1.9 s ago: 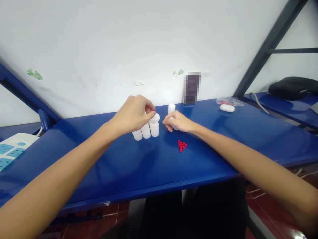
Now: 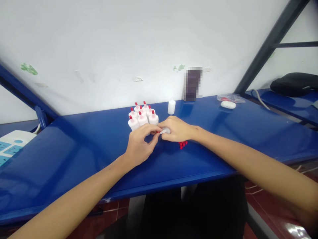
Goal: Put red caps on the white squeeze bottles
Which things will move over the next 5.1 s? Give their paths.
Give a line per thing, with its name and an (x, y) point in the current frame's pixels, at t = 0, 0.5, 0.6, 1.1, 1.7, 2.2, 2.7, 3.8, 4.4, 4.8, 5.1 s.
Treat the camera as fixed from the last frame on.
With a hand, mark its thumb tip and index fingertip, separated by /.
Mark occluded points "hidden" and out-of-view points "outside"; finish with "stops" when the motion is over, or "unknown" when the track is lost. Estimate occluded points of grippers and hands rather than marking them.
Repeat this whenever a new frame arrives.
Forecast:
white nozzle lid: (165, 131) (166, 132) (166, 131) (165, 132) (154, 139) (144, 145) stops
left hand: (158, 133)/(162, 132) (159, 135)/(164, 136) (158, 136)/(164, 135) (156, 137)/(164, 132) (155, 138)/(154, 136) (179, 165)/(184, 145) (177, 158)/(177, 150) (170, 146)/(173, 143) (162, 134)/(166, 133) (162, 135)/(165, 136) (162, 136)/(166, 136)
right hand: (163, 135)/(164, 136) (161, 139)/(167, 136) (158, 139)/(166, 136) (159, 136)/(165, 136) (165, 117)/(167, 118) (163, 114)/(165, 119) (162, 116)/(166, 122) (165, 126)/(175, 132) (160, 134)/(170, 137) (162, 135)/(169, 137) (160, 137)/(166, 138)

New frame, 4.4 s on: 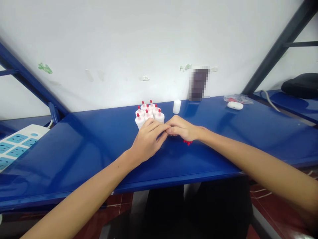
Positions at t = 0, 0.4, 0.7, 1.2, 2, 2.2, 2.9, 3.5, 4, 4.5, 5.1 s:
white nozzle lid: hidden hidden hidden hidden (178, 114) (181, 112) (179, 114) (164, 128) (171, 132) (146, 123) (147, 131)
left hand: (168, 131)/(172, 131) (168, 133)/(170, 133) (168, 133)/(171, 134) (148, 133)/(151, 130) (167, 152)/(172, 152) (169, 155)/(172, 157) (160, 134)/(162, 132) (158, 132)/(159, 129) (161, 139)/(167, 134) (143, 120)/(143, 118) (150, 129)/(151, 126)
right hand: (166, 132)/(175, 135) (167, 133)/(174, 135) (166, 134)/(172, 136) (172, 117)/(176, 122) (170, 118)/(168, 116) (173, 113)/(175, 117) (169, 117)/(173, 120) (160, 133)/(158, 136) (158, 138)/(158, 144) (181, 97)/(181, 109) (194, 77)/(186, 88)

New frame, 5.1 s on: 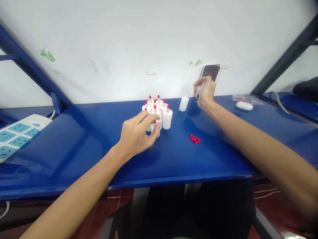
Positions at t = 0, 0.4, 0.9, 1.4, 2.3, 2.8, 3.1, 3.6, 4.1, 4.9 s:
stack of white nozzle lids: (184, 104) (184, 102) (185, 102) (192, 111) (188, 117) (184, 121) (183, 123) (183, 124) (185, 126) (188, 114)
white nozzle lid: hidden hidden hidden hidden hidden (181, 119) (181, 122) (181, 124) (182, 126) (156, 116)
left hand: (158, 125)/(160, 122) (174, 153)/(167, 156) (184, 158)/(172, 166) (192, 141)/(197, 135) (183, 143)/(187, 144) (176, 124)/(176, 119) (177, 126)/(179, 122) (178, 131)/(181, 129) (181, 132)/(184, 130) (153, 112)/(153, 108)
right hand: (205, 73)/(196, 85) (192, 77)/(183, 90) (187, 83)/(182, 96) (190, 93)/(186, 107) (177, 111)/(180, 122) (176, 117)/(182, 127) (175, 122)/(179, 130) (174, 129)/(179, 133) (175, 130)/(182, 135) (171, 119)/(179, 121)

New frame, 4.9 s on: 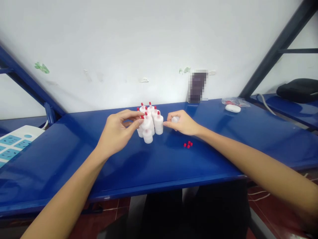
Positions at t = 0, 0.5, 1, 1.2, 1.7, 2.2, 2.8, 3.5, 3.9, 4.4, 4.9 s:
stack of white nozzle lids: (175, 120) (176, 119) (171, 131) (170, 135) (171, 135) (171, 135) (172, 133) hidden hidden (181, 122) (176, 124)
white nozzle lid: (146, 123) (146, 129) stops
white nozzle lid: hidden hidden (169, 131) (169, 135) (163, 132) (157, 128) (148, 124) (146, 127) stops
white nozzle lid: hidden hidden hidden hidden hidden hidden hidden hidden hidden (165, 145) (156, 138)
left hand: (142, 120)/(143, 115) (144, 124)/(146, 120) (162, 142)/(171, 140) (163, 142)/(170, 138) (162, 143)/(173, 139) (150, 129)/(156, 126) (144, 124)/(151, 115) (163, 143)/(170, 141) (165, 144)/(172, 141) (161, 143)/(168, 140) (171, 172)/(159, 178)
right hand: (162, 125)/(170, 126) (163, 123)/(172, 124) (167, 136)/(171, 139) (165, 142)/(170, 144) (160, 143)/(169, 144) (162, 131)/(169, 140) (163, 127)/(170, 138) (159, 142)/(168, 146) (161, 142)/(172, 149) (176, 114)/(174, 123) (169, 118)/(169, 122)

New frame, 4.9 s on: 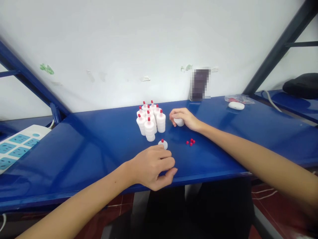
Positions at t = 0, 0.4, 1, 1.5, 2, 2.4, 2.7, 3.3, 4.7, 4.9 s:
stack of white nozzle lids: (179, 121) (179, 122) (178, 120) (181, 118) (181, 120) (177, 137) hidden hidden (169, 131) (169, 131)
white nozzle lid: hidden hidden hidden hidden hidden (175, 137) hidden hidden (159, 132) (159, 132)
left hand: (174, 168)/(162, 174) (179, 175)/(165, 173) (182, 160)/(171, 167) (202, 147)/(185, 143) (196, 149)/(182, 150) (166, 148)/(157, 156) (167, 146)/(167, 150) (172, 155)/(160, 158) (174, 158)/(160, 160) (174, 158)/(161, 160)
right hand: (171, 116)/(172, 120) (172, 114)/(172, 121) (170, 111)/(173, 124) (174, 109)/(178, 120) (173, 112)/(178, 123) (163, 131)/(177, 143) (160, 143)/(174, 150) (167, 135)/(176, 140) (158, 139)/(154, 126) (159, 140)/(156, 128)

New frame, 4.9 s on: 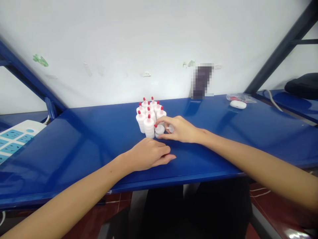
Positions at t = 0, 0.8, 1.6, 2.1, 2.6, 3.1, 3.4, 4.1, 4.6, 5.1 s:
white nozzle lid: hidden hidden hidden (173, 127) (166, 126) (166, 125) (167, 127) (160, 123) (158, 128) hidden
left hand: (174, 157)/(160, 159) (168, 143)/(158, 149) (170, 148)/(160, 148) (174, 156)/(159, 157) (175, 156)/(160, 156) (174, 155)/(161, 157) (175, 155)/(161, 157) (175, 155)/(161, 156) (175, 149)/(162, 150) (173, 147)/(162, 147)
right hand: (159, 138)/(156, 125) (163, 143)/(172, 148) (167, 139)/(157, 137) (170, 117)/(167, 129) (162, 121)/(166, 125) (164, 117)/(166, 120) (165, 118)/(167, 121) (160, 121)/(161, 120) (166, 123)/(162, 126) (164, 145)/(162, 137)

